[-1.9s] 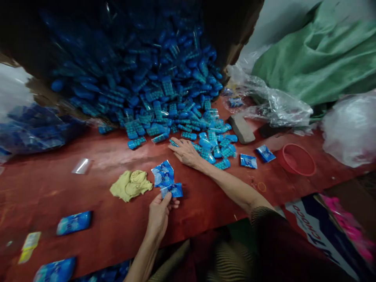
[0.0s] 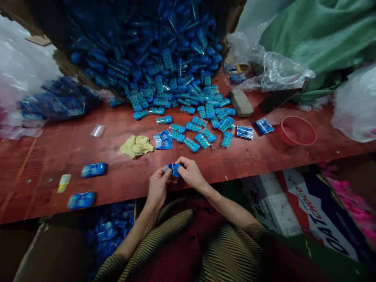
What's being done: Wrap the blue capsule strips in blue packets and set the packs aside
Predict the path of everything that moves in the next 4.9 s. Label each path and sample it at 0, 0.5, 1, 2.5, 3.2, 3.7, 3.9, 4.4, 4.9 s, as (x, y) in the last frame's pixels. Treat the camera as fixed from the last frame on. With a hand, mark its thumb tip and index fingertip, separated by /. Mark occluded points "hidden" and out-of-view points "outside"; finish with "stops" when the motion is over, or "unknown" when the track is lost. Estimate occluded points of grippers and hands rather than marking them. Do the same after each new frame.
blue capsule strip: (192, 144) (187, 146) (187, 163) (187, 168) (186, 168) (187, 167) (189, 174) (186, 174) (184, 166)
left hand: (173, 170)/(172, 172) (164, 169)/(166, 175) (165, 168)/(167, 172) (166, 167)/(168, 170) (167, 166)/(167, 169) (167, 165)/(168, 167) stops
right hand: (177, 167)/(174, 169) (186, 148)/(186, 143) (181, 169)/(179, 159) (184, 171)/(180, 165) (183, 171)/(182, 166) (185, 169)/(185, 165) (187, 169)/(184, 167) (186, 170)/(182, 171) (187, 168)/(182, 166)

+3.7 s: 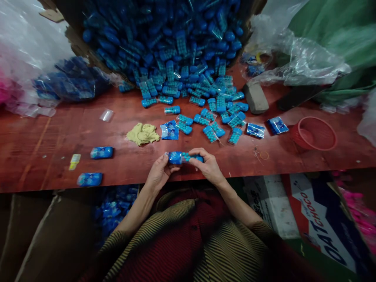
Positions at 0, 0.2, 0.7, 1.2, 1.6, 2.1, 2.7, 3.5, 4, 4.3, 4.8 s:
blue printed wrapper sleeve: (175, 157) (173, 157) (174, 157) (175, 158) (179, 158) (173, 157) (175, 154) (182, 158) (183, 159) (181, 158) (182, 157)
blue capsule strip: (192, 158) (193, 166) (190, 166) (189, 158) (190, 159) (182, 164) (184, 161) (187, 166) (189, 164) (187, 163) (189, 161)
left hand: (171, 155)/(172, 157) (170, 154)/(172, 156) (171, 154)/(172, 157) (172, 155)/(173, 156) (175, 154)/(173, 157) (175, 155)/(174, 155) (179, 153)/(181, 153) (186, 159)/(191, 157) (186, 157)/(192, 158) (183, 157)/(190, 156) (187, 158)/(192, 156)
right hand: (190, 160)/(189, 156) (192, 161)/(189, 159) (191, 162)/(186, 162) (192, 160)/(187, 157) (189, 160)/(184, 155) (185, 166)/(180, 156) (186, 163)/(189, 155) (186, 173)/(182, 147) (189, 165)/(184, 151) (188, 166)/(182, 149) (190, 162)/(187, 147)

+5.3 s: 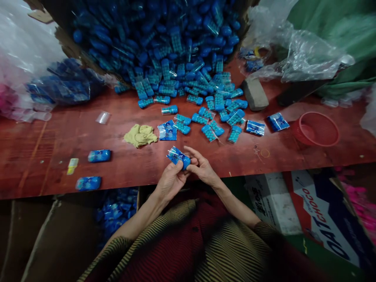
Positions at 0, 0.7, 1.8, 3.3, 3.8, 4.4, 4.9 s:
left hand: (185, 159)/(190, 155) (180, 157)/(187, 157) (178, 154)/(176, 154) (176, 154)/(172, 154) (179, 155)/(173, 154) (176, 152)/(172, 153) (178, 157)/(174, 156)
right hand: (186, 166)/(183, 147) (187, 162)/(186, 142) (186, 157)/(184, 152) (185, 157)/(184, 152) (184, 160)/(184, 155) (181, 165)/(180, 151) (183, 161)/(183, 158)

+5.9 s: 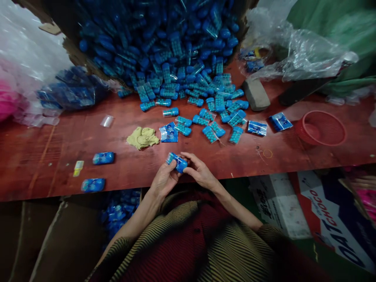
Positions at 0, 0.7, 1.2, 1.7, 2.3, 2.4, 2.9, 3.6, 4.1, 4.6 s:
blue printed wrapper sleeve: (177, 162) (161, 161) (103, 169) stops
left hand: (179, 158)/(179, 158) (162, 158)/(164, 159) (120, 165)/(119, 161) (153, 137)/(153, 130) (163, 157)/(163, 151) (162, 156)/(163, 151) (161, 152)/(163, 149) (159, 147)/(160, 142) (158, 148)/(159, 143) (163, 151)/(163, 147)
right hand: (183, 169)/(180, 154) (178, 167)/(174, 157) (170, 143)/(167, 139) (170, 145)/(167, 140) (171, 142)/(172, 138) (172, 141)/(172, 139) (173, 138)/(173, 137) (173, 140)/(173, 135) (174, 139)/(175, 139) (196, 135)/(198, 130)

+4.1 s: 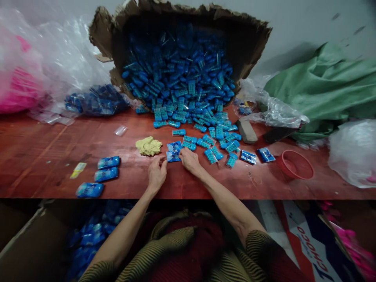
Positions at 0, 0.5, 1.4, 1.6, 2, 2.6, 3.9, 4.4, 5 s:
blue printed wrapper sleeve: hidden hidden hidden hidden hidden hidden (173, 158) (173, 162) (179, 167)
thin rubber band: hidden hidden (215, 190) (232, 208) hidden hidden hidden hidden hidden
left hand: (166, 161)/(167, 157) (171, 164)/(171, 161) (179, 174)/(179, 172) (179, 174)/(180, 172) (176, 173)/(176, 170) (158, 153)/(151, 143) (163, 166)/(161, 158) (174, 161)/(172, 163) (177, 162)/(174, 168)
right hand: (179, 156)/(179, 156) (201, 155)/(202, 151) (224, 190)/(225, 195) (241, 210)/(241, 216) (232, 166)/(234, 159) (166, 164)/(170, 148) (175, 158)/(173, 157) (178, 163)/(176, 157) (182, 162)/(180, 167)

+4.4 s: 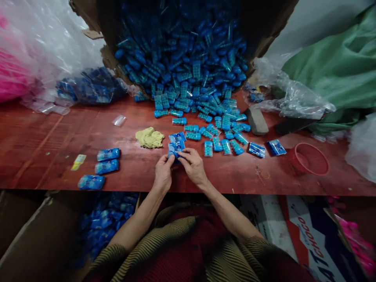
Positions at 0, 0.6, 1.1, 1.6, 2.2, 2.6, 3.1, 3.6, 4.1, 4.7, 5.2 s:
blue printed wrapper sleeve: (175, 155) (181, 161) (170, 162) (173, 159) (184, 158) (184, 160) (182, 162) (184, 164) stops
blue capsule strip: (208, 149) (208, 149) (208, 149) (208, 149) (208, 149) (208, 149) (205, 147) (203, 155) (201, 160) (200, 162) (191, 170)
left hand: (176, 155)/(174, 156) (179, 156)/(176, 162) (170, 159)/(166, 161) (173, 154)/(169, 157) (185, 154)/(182, 157) (184, 157)/(182, 161) (181, 160)/(180, 164) (180, 160)/(180, 165) (181, 162)/(180, 166) (180, 162)/(178, 166) (183, 158)/(181, 160)
right hand: (180, 157)/(178, 150) (184, 155)/(182, 160) (182, 151)/(181, 149) (186, 150)/(187, 142) (186, 155)/(188, 162) (190, 153)/(191, 165) (202, 150)/(205, 143) (205, 155)/(202, 141) (202, 165)/(200, 148) (199, 169)/(203, 154) (189, 175)/(190, 162)

